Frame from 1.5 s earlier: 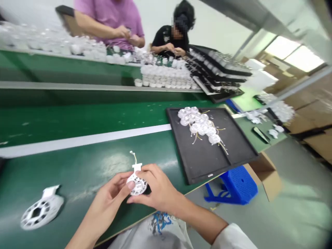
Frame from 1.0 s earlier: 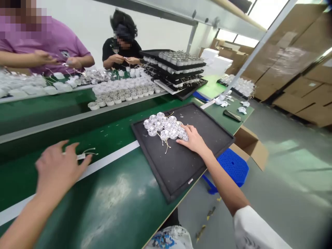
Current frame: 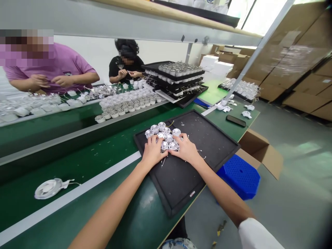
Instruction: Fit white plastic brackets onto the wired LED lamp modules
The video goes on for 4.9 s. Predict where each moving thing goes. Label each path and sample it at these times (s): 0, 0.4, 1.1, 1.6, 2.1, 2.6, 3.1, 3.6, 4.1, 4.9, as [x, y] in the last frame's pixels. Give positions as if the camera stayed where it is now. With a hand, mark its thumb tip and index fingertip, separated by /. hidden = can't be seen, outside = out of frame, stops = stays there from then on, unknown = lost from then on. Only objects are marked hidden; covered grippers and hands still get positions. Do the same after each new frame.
bunch of wired LED modules: [157, 129] [158, 129] [161, 130] [162, 127] [152, 119] [126, 190] [131, 187] stops
bunch of wired LED modules: hidden hidden [163, 147] [163, 147] [163, 147] [163, 147] [170, 146] [172, 150] [176, 153] [140, 174]
left hand: [167, 151]/[163, 140] [157, 135]/[154, 129] [163, 140]/[159, 125] [164, 136]/[159, 123] [155, 132]/[147, 115] [126, 202]/[121, 174] [173, 153]/[166, 141] [177, 157]/[171, 147] [180, 159]/[176, 147] [143, 184]/[141, 165]
right hand: [170, 150]/[173, 136] [176, 142]/[177, 129] [164, 134]/[158, 124] [165, 132]/[158, 122] [157, 126]/[145, 113] [135, 198]/[121, 174] [179, 151]/[183, 140] [182, 158]/[184, 144] [190, 166]/[191, 155] [196, 166]/[197, 144]

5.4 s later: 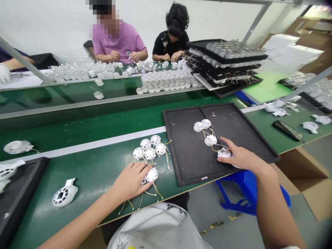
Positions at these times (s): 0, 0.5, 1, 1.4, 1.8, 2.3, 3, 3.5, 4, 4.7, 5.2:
bunch of wired LED modules: [207, 133] [207, 133] [210, 138] [214, 138] [106, 196] [135, 168] [133, 158] stops
white plastic bracket: [65, 195] [65, 195] [65, 195] [65, 195] [65, 195] [65, 195] [65, 195] [65, 195] [65, 195] [65, 195] [73, 196]
round wired LED module: hidden hidden hidden hidden hidden hidden [128, 181] [133, 188] [137, 187] [139, 180] [135, 179]
left hand: [152, 180]/[151, 168] [166, 154]/[174, 146] [201, 139]/[212, 132] [210, 139]/[215, 129] [112, 190]/[112, 174] [132, 172]/[134, 155] [93, 204]/[94, 185] [99, 204]/[93, 182] [101, 202]/[99, 185] [106, 191]/[103, 182] [65, 207]/[60, 189]
right hand: [220, 157]/[221, 139] [207, 157]/[213, 141] [204, 146]/[214, 132] [207, 143]/[217, 130] [115, 207]/[110, 182] [134, 179]/[135, 160] [126, 163]/[116, 155] [97, 193]/[92, 189] [102, 184]/[104, 186] [94, 194]/[95, 191] [94, 193]/[93, 186]

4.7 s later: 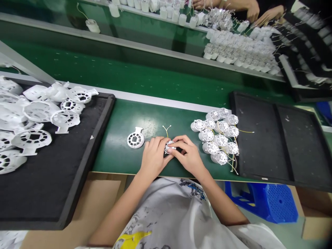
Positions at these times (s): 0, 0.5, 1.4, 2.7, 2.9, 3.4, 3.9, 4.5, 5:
white plastic bracket: [136, 139] [136, 141] [170, 146] [101, 76] stops
round wired LED module: [170, 147] [173, 149] [172, 149] [100, 76] stops
round wired LED module: [198, 125] [198, 125] [198, 125] [171, 142] [171, 143] [172, 144] [170, 145] [170, 149] [173, 145]
white plastic bracket: hidden hidden hidden hidden hidden hidden hidden [63, 124] [129, 131]
left hand: [174, 150]/[170, 141] [141, 149]/[139, 132] [167, 155]/[164, 131] [171, 146]/[174, 130] [174, 150]/[176, 138] [180, 152]/[175, 137] [39, 104]/[19, 96] [62, 132]/[52, 115] [130, 139]/[122, 123]
right hand: [170, 150]/[167, 147] [175, 149]/[171, 142] [168, 157]/[168, 140] [184, 141]/[180, 134] [183, 141]/[179, 136] [176, 143]/[172, 142] [175, 146]/[172, 144] [169, 141]/[168, 129] [131, 137]/[128, 115]

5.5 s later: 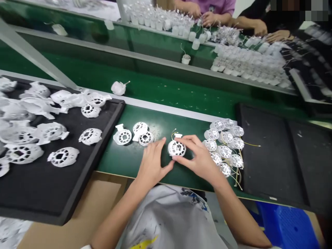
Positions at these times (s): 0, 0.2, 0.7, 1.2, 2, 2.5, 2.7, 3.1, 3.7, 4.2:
round wired LED module: [177, 150] [175, 152] [175, 150] [179, 154] [188, 116] stops
white plastic bracket: [177, 147] [175, 151] [175, 149] [178, 152] [188, 117] stops
round wired LED module: hidden hidden hidden hidden [190, 152] [191, 152] [187, 158] [181, 165] [179, 158] hidden
round wired LED module: hidden hidden hidden hidden hidden [201, 150] [203, 151] [201, 156] [190, 155] [190, 154]
left hand: [168, 159]/[164, 139] [173, 158]/[169, 136] [174, 158]/[170, 135] [180, 153]/[180, 146] [188, 156]/[194, 148] [187, 159]/[198, 152] [185, 163]/[194, 155] [184, 171]/[186, 161] [182, 161]/[185, 151] [189, 149]/[190, 149]
right hand: [177, 156]/[176, 139] [175, 159]/[173, 143] [174, 158]/[172, 144] [178, 164]/[178, 148] [200, 155]/[195, 150] [199, 154]/[195, 152] [201, 155]/[196, 144] [198, 160]/[200, 138] [192, 162]/[195, 154] [191, 161]/[195, 143]

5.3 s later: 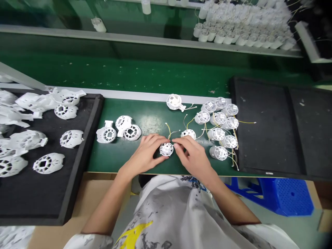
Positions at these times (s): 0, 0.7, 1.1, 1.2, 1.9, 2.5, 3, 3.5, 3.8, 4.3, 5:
round wired LED module: [174, 101] [174, 101] [174, 101] [174, 101] [174, 101] [174, 101] [171, 101] [159, 80] [123, 74] stops
white plastic bracket: [175, 102] [175, 102] [175, 102] [175, 102] [175, 102] [175, 102] [171, 102] [159, 80] [124, 75] stops
white plastic bracket: [123, 123] [123, 123] [123, 123] [123, 123] [123, 123] [123, 123] [123, 123] [123, 123] [122, 129] [164, 119] [157, 147]
round wired LED module: [167, 149] [163, 154] [161, 155] [161, 154] [156, 154] [152, 157] [157, 159] [157, 161] [158, 160] [150, 154] [151, 151]
left hand: [167, 155]/[170, 143] [160, 150]/[166, 148] [161, 149]/[163, 150] [160, 149]/[164, 149] [167, 159]/[165, 146] [168, 158]/[165, 144] [167, 159]/[165, 147] [166, 160]/[165, 147] [165, 160]/[165, 147] [157, 156]/[159, 144] [157, 154]/[150, 131]
right hand: [178, 146]/[172, 142] [170, 159]/[166, 147] [169, 159]/[166, 149] [169, 159]/[166, 148] [167, 156]/[164, 152] [169, 154]/[164, 152] [167, 109]/[168, 91] [149, 90]/[148, 66] [115, 133]/[103, 118] [163, 128]/[155, 115] [153, 157]/[151, 142]

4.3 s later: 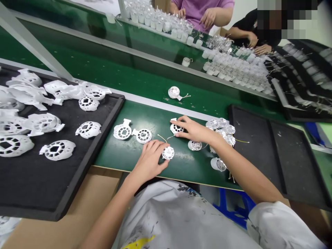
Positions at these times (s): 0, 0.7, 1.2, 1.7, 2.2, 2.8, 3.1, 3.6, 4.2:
white plastic bracket: [177, 127] [169, 150] [163, 148] [131, 77] [122, 78] stops
white plastic bracket: [144, 136] [144, 136] [144, 136] [168, 159] [211, 154] [194, 157] [196, 150] [179, 150] [167, 96]
round wired LED module: [168, 153] [171, 150] [165, 149] [142, 110] [122, 77] stops
round wired LED module: [195, 145] [195, 145] [195, 145] [195, 145] [187, 146] [180, 150] [179, 152] [179, 152] [167, 97]
left hand: [167, 159]/[171, 147] [165, 158]/[166, 135] [161, 148]/[162, 137] [139, 78]/[131, 69] [193, 151]/[195, 142] [180, 153]/[182, 150] [182, 157]/[181, 145] [174, 159]/[178, 137] [173, 104]/[172, 95]
right hand: [176, 134]/[170, 122] [166, 159]/[165, 144] [161, 156]/[161, 139] [165, 168]/[165, 150] [204, 157]/[213, 146] [189, 162]/[192, 147] [187, 158]/[194, 143] [175, 158]/[177, 146] [201, 133]/[206, 127]

